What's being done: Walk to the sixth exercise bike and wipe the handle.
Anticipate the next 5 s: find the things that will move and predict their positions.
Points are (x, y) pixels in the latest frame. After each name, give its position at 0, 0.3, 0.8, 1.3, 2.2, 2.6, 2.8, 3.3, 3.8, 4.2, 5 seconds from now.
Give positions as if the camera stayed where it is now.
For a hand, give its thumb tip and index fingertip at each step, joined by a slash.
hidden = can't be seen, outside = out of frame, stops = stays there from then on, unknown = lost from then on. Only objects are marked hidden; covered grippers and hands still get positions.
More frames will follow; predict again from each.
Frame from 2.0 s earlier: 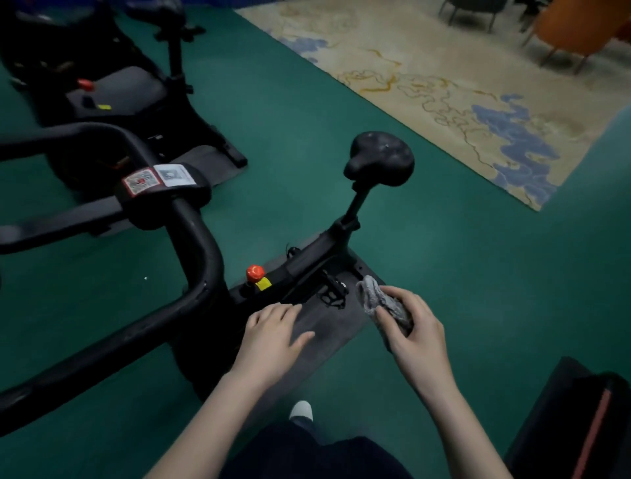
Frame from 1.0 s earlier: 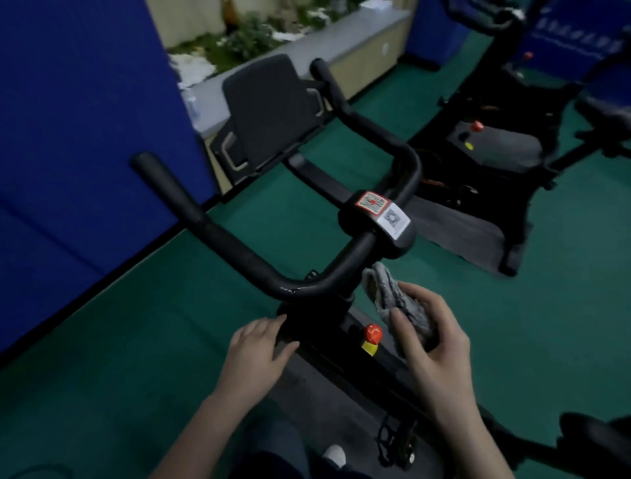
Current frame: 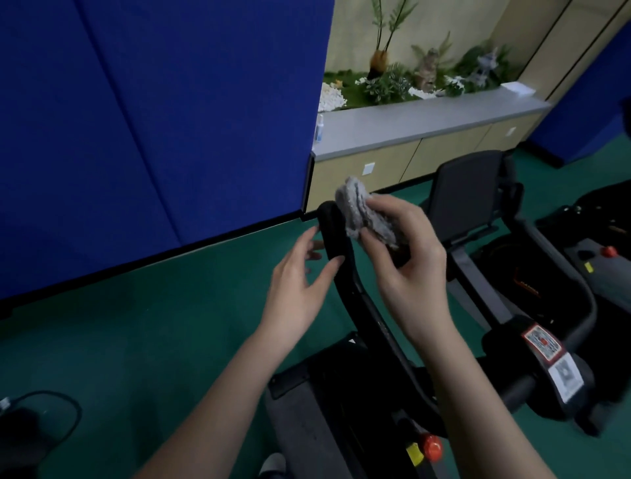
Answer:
gray cleaning cloth: (365, 214) (314, 204) (335, 205) (341, 221) (319, 259) (322, 269) (314, 256) (316, 243) (343, 202) (337, 218) (369, 292)
left hand: (340, 257)/(325, 222) (340, 248)/(327, 226) (337, 251)/(322, 227) (335, 262)/(325, 242) (345, 284)/(342, 274) (345, 282)/(342, 279) (345, 282)/(341, 275) (344, 285)/(341, 275) (342, 289)/(342, 276) (342, 287)/(341, 275) (323, 269)/(311, 246)
right hand: (369, 232)/(369, 204) (313, 209)/(301, 198) (337, 212)/(335, 193) (345, 237)/(344, 211) (321, 263)/(311, 262) (318, 275)/(305, 278) (311, 263)/(301, 266) (331, 239)/(315, 237) (353, 196)/(343, 185) (344, 210)/(335, 209) (361, 289)/(362, 278)

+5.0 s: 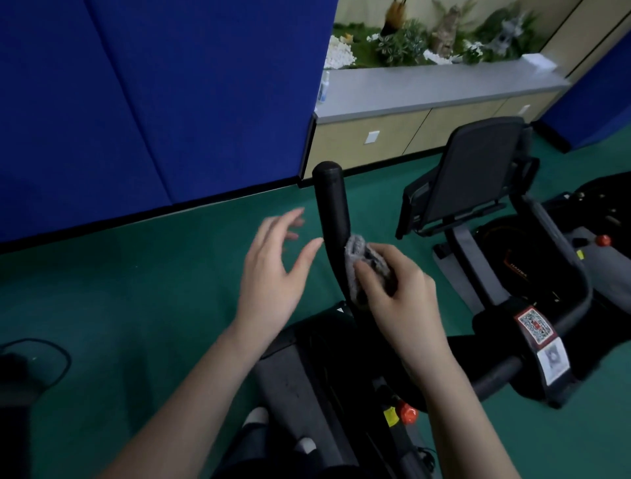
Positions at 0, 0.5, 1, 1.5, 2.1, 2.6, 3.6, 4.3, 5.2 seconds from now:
gray cleaning cloth: (365, 265) (359, 263) (373, 277) (382, 298) (376, 293) (394, 341) (377, 382) (333, 312) (352, 363)
left hand: (317, 236)/(306, 211) (354, 227)/(349, 219) (357, 222)/(349, 222) (356, 218)/(346, 221) (355, 219)/(345, 222) (355, 216)/(345, 219) (357, 215)/(346, 215) (358, 216)/(346, 214) (370, 281)/(368, 267)
right hand: (357, 260)/(358, 249) (354, 270)/(356, 252) (367, 267)/(365, 261) (377, 283)/(371, 286) (372, 276)/(363, 276) (381, 359)/(401, 345) (367, 379)/(391, 384) (341, 304)/(354, 310) (364, 352)/(373, 346)

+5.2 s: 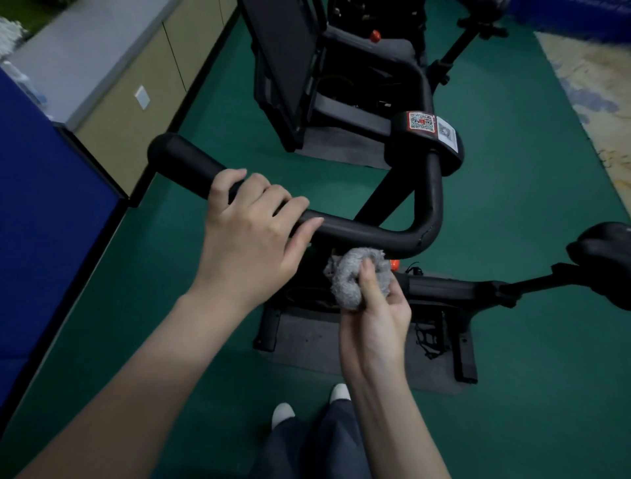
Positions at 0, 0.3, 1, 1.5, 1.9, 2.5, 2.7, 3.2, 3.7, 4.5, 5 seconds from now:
gray cleaning cloth: (359, 276) (353, 276) (422, 262) (393, 230) (377, 212) (389, 213) (401, 215) (415, 224) (443, 225) (435, 240) (410, 271)
left hand: (311, 207)/(293, 200) (312, 205)/(294, 200) (311, 205)/(295, 201) (310, 205)/(294, 201) (311, 208)/(295, 202) (308, 208)/(294, 202) (310, 209)/(294, 205) (359, 224)/(338, 219) (368, 223)/(340, 216) (413, 231)/(385, 230) (415, 230)/(386, 230)
right hand: (359, 260)/(358, 248) (358, 262)/(356, 252) (406, 265)/(428, 244) (382, 239)/(382, 220) (352, 218)/(358, 219) (370, 221)/(372, 233) (381, 228)/(364, 225) (417, 231)/(403, 213) (442, 236)/(452, 216) (435, 243)/(430, 227) (409, 261)/(395, 243)

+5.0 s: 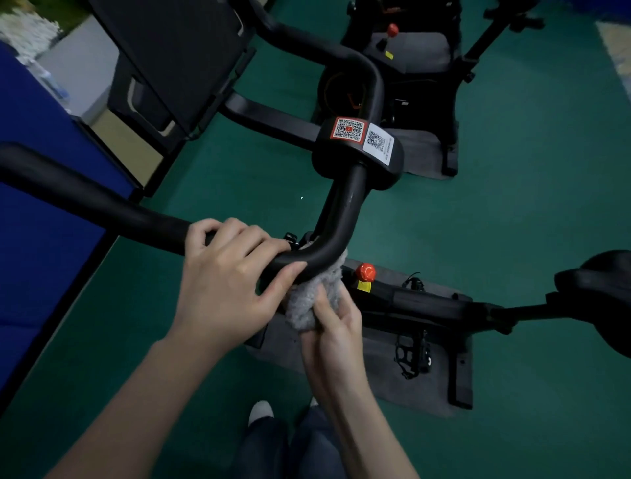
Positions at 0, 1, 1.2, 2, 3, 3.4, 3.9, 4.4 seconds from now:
gray cleaning cloth: (315, 292) (346, 176) (328, 196) (370, 206) (328, 174) (307, 228) (363, 185) (424, 335)
left hand: (299, 252)/(283, 247) (301, 252)/(284, 249) (301, 252)/(285, 249) (299, 251)/(284, 249) (300, 252)/(283, 249) (301, 254)/(280, 251) (303, 260)/(286, 250) (355, 329)/(350, 289)
right hand: (312, 282)/(307, 261) (346, 186)/(341, 167) (326, 208)/(320, 188) (370, 213)/(380, 202) (340, 176)/(332, 161) (303, 233)/(288, 228) (375, 191)/(372, 176) (434, 332)/(437, 321)

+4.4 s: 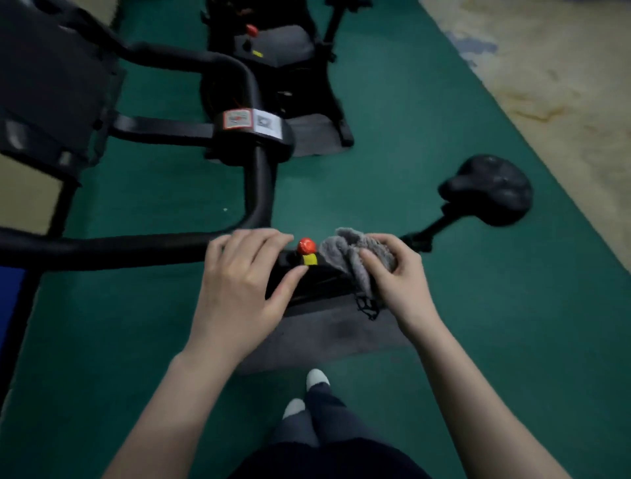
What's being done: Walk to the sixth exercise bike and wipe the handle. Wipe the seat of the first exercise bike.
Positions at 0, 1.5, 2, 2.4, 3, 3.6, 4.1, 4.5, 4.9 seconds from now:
gray cleaning cloth: (355, 257) outside outside outside outside (606, 128) (546, 123) (516, 130) (471, 168)
left hand: (299, 263)/(286, 239) (579, 396)/(548, 355) (597, 291)/(568, 266) (588, 246)/(555, 230) (607, 220)/(570, 214) (550, 206)/(515, 211) (530, 197)/(508, 212) (517, 188)/(500, 207) (493, 199)/(477, 211)
right hand: (361, 251)/(360, 243) outside outside outside outside (603, 126)/(605, 121) (541, 122)/(543, 116) (514, 129)/(512, 128) (474, 168)/(468, 169)

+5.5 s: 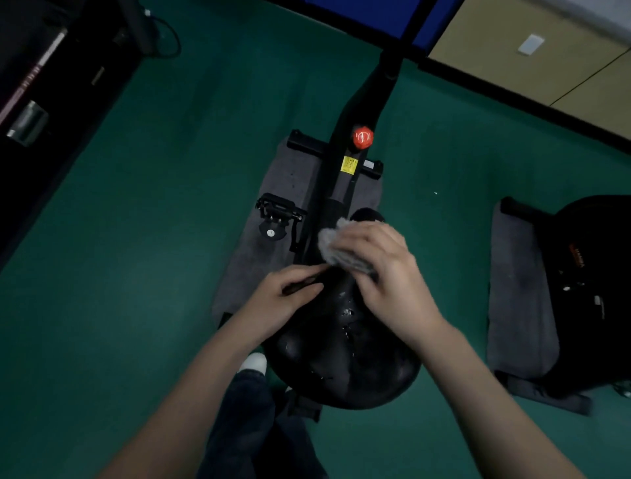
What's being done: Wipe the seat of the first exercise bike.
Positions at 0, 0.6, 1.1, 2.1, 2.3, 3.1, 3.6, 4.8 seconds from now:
gray cleaning cloth: (343, 248) (345, 228) (392, 228) (358, 284) (357, 278) (406, 308) (426, 332) (318, 351)
left hand: (321, 288)/(332, 268) (323, 289)/(332, 268) (322, 290)/(332, 269) (296, 306)/(307, 292) (309, 357)/(295, 296) (308, 383)/(298, 298) (306, 382)/(299, 301) (300, 397)/(295, 297)
right hand: (350, 262)/(335, 242) (332, 235)/(327, 222) (389, 223)/(391, 216) (360, 310)/(350, 290) (356, 295)/(350, 278) (399, 308)/(397, 295) (423, 329)/(421, 317) (325, 380)/(318, 351)

